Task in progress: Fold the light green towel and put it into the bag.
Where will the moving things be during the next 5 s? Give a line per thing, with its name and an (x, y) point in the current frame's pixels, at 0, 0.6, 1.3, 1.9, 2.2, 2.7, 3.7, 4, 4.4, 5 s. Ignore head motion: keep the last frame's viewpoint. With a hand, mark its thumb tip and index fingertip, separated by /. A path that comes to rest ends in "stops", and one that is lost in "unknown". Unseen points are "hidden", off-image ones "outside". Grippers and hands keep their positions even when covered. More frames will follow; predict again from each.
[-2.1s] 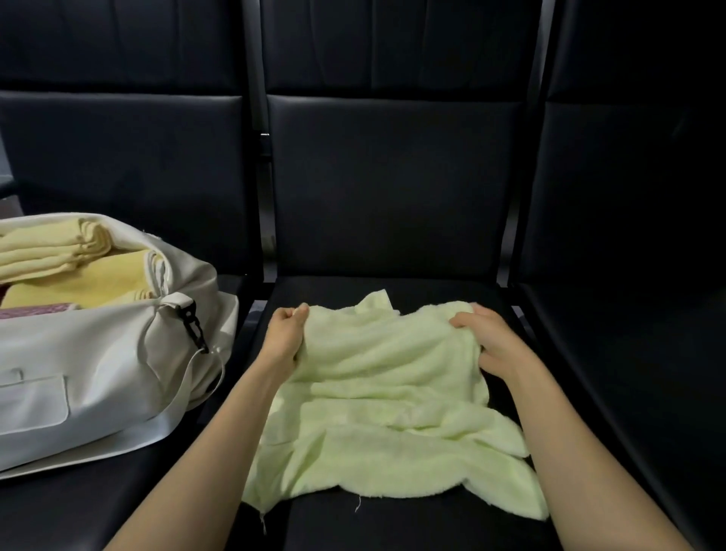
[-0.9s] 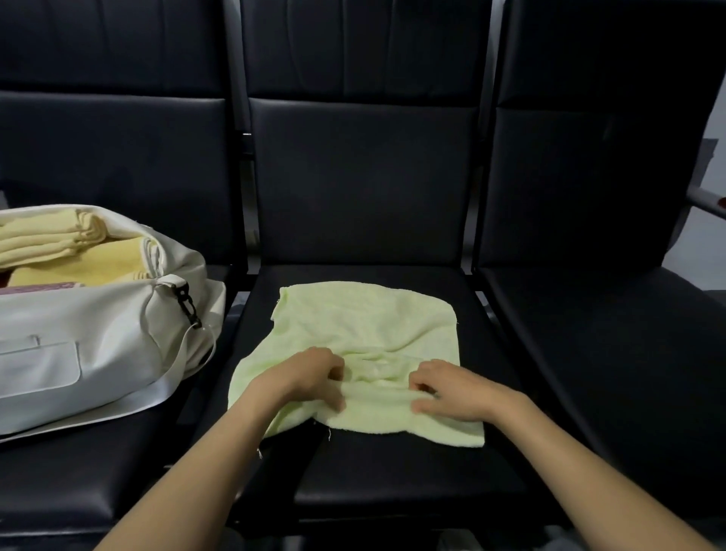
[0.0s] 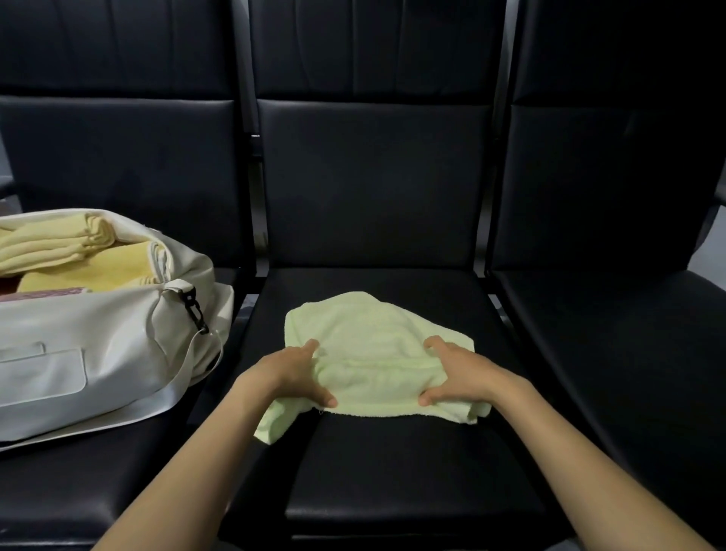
light green towel: (374, 358) (372, 366) (372, 226) (373, 270) (376, 246) (377, 353) (371, 359) (373, 352) (371, 361) (367, 363)
left hand: (336, 402)/(319, 346) (336, 393)/(319, 371) (321, 234)/(315, 217) (322, 235)/(316, 229) (322, 256)/(320, 239) (359, 364)/(356, 342) (350, 352)/(345, 347) (350, 376)/(327, 366) (349, 381)/(344, 363) (339, 406)/(337, 377)
right hand: (418, 399)/(424, 353) (417, 383)/(425, 379) (446, 241)/(430, 217) (445, 228)/(438, 221) (433, 248)/(434, 239) (393, 365)/(394, 350) (385, 354)/(394, 352) (391, 392)/(405, 381) (396, 357)/(404, 355) (403, 389)/(408, 381)

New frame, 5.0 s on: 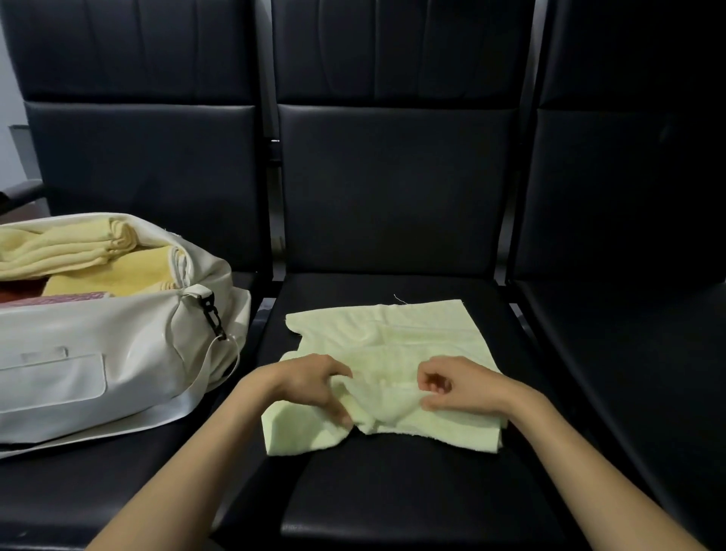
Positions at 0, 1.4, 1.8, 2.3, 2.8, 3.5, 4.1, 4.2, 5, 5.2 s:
light green towel: (386, 375) (388, 378) (387, 382) (383, 374) (387, 373) (386, 371) (387, 348) (389, 330) (420, 351) (413, 314)
left hand: (356, 419)/(354, 389) (365, 389)/(367, 377) (387, 360)/(379, 357) (307, 323)/(300, 330) (311, 315)/(302, 313) (305, 320)/(295, 315) (283, 256)/(273, 256) (272, 215)/(264, 213) (203, 74)/(208, 82) (225, 108)/(229, 103)
right hand: (423, 404)/(428, 396) (410, 434)/(418, 420) (399, 385)/(418, 379) (460, 334)/(458, 331) (441, 305)/(442, 308) (439, 318)/(447, 313) (492, 280)/(505, 271) (508, 250)/(526, 242) (679, 56)/(689, 61) (635, 94)/(634, 98)

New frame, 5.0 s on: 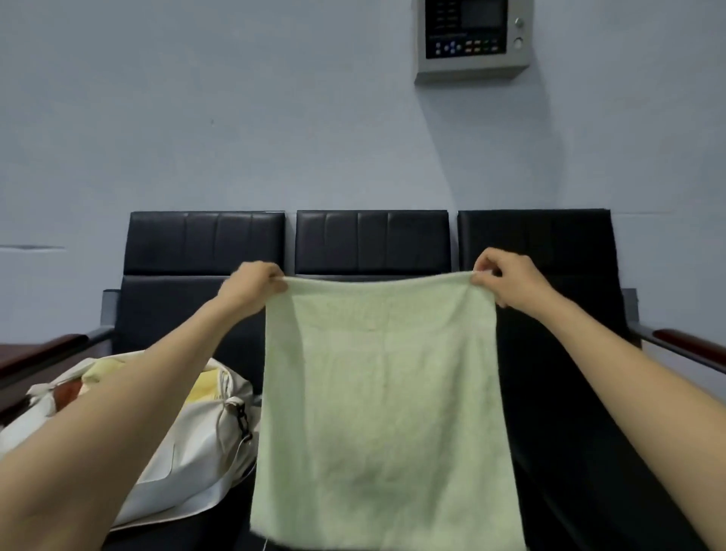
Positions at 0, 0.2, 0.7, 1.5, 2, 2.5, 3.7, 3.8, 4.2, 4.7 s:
light green towel: (386, 415) (382, 397) (379, 406) (379, 470) (375, 481) (363, 478) (384, 483) (384, 482) (371, 450) (359, 464)
left hand: (282, 281)/(281, 282) (286, 291)/(287, 289) (289, 376)/(291, 377) (303, 415)/(301, 417) (309, 462)/(289, 472) (353, 412)/(354, 421) (366, 473)/(359, 475) (371, 457)/(374, 459) (363, 406)/(368, 412) (329, 436)/(322, 417)
right hand: (471, 275)/(475, 277) (469, 284)/(469, 286) (472, 373)/(466, 370) (454, 415)/(455, 407) (418, 464)/(414, 446) (364, 479)/(369, 458) (415, 462)/(414, 436) (411, 460)/(409, 437) (397, 416)/(371, 440) (385, 441)/(387, 407)

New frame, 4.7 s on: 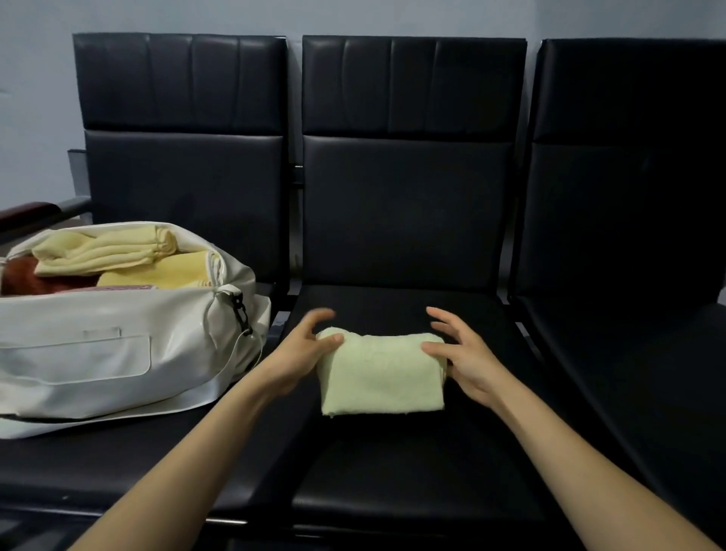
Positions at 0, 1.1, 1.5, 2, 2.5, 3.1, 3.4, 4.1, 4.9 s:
light green towel: (382, 373) (313, 333) (97, 223) (102, 274) (89, 271) stops
white duffel bag: (125, 327) (125, 327) (125, 327) (125, 327) (125, 327) (142, 330) (146, 330) (135, 330) (134, 325)
left hand: (346, 339)/(337, 316) (265, 316)/(246, 291) (49, 206)/(11, 202) (45, 274)/(43, 274) (94, 236)/(94, 242) (98, 218)/(99, 218) (106, 221)/(100, 221) (114, 229)/(107, 208) (126, 218)/(131, 195)
right hand: (417, 348)/(421, 308) (357, 331)/(367, 315) (179, 207)/(188, 203) (147, 263)/(164, 245) (178, 224)/(183, 226) (174, 230)/(185, 222) (173, 220)/(177, 221) (162, 204)/(168, 219) (190, 221)/(188, 216)

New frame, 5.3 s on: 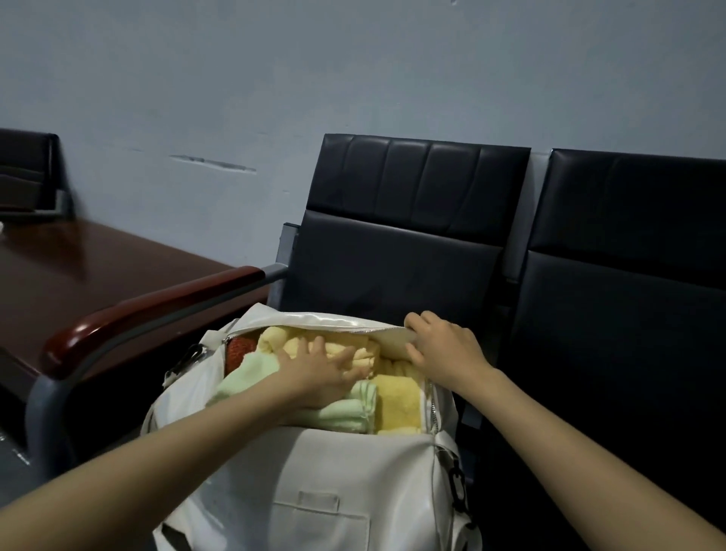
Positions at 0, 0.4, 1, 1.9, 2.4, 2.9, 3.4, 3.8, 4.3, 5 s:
light green towel: (312, 403) (294, 399) (320, 402) (308, 394) (308, 394) hidden hidden hidden hidden hidden
white duffel bag: (318, 454) (317, 456) (315, 460) (315, 485) (309, 468) (314, 464) (317, 441) (320, 434) (328, 435) (324, 429)
left hand: (369, 369)/(355, 348) (368, 374)/(338, 350) (345, 380)/(329, 359) (337, 478)/(312, 465) (262, 416)/(237, 398) (298, 383)/(298, 377) (320, 338)/(308, 334) (328, 333)/(297, 340) (335, 336)/(303, 325) (331, 318)/(310, 324)
right hand: (407, 333)/(407, 326) (342, 318)/(344, 316) (373, 360)/(352, 352) (342, 477)/(371, 480) (337, 433)/(361, 430) (325, 418)/(310, 409) (366, 370)/(386, 361) (372, 353)/(395, 350) (383, 347)/(414, 352) (344, 304)/(347, 318)

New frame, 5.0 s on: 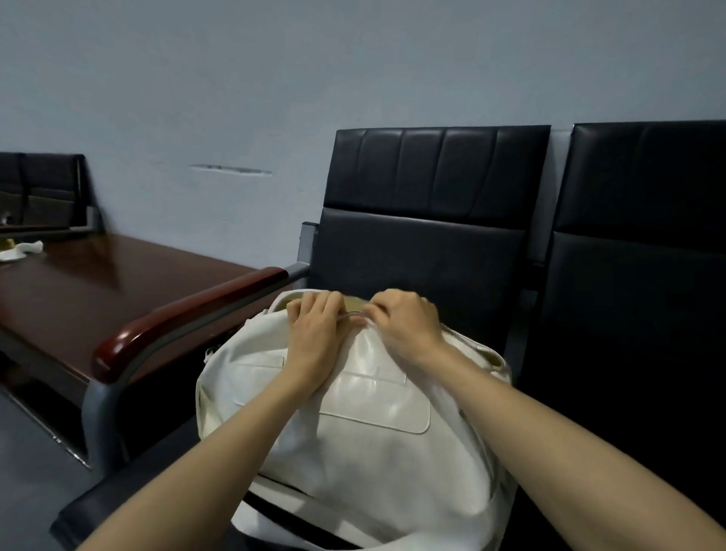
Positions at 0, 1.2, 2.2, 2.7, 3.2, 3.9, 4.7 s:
white duffel bag: (357, 420) (347, 432) (347, 426) (344, 423) (341, 429) (344, 428) (357, 432)
left hand: (358, 312)/(337, 319) (242, 311)/(235, 307) (225, 296)/(225, 300) (229, 299)/(232, 303) (238, 301)/(240, 311) (239, 311)/(235, 314) (334, 322)/(333, 323)
right hand: (370, 298)/(373, 311) (291, 341)/(299, 301) (267, 336)/(261, 317) (240, 303)/(250, 301) (246, 296)/(252, 291) (264, 299)/(268, 304) (381, 315)/(378, 318)

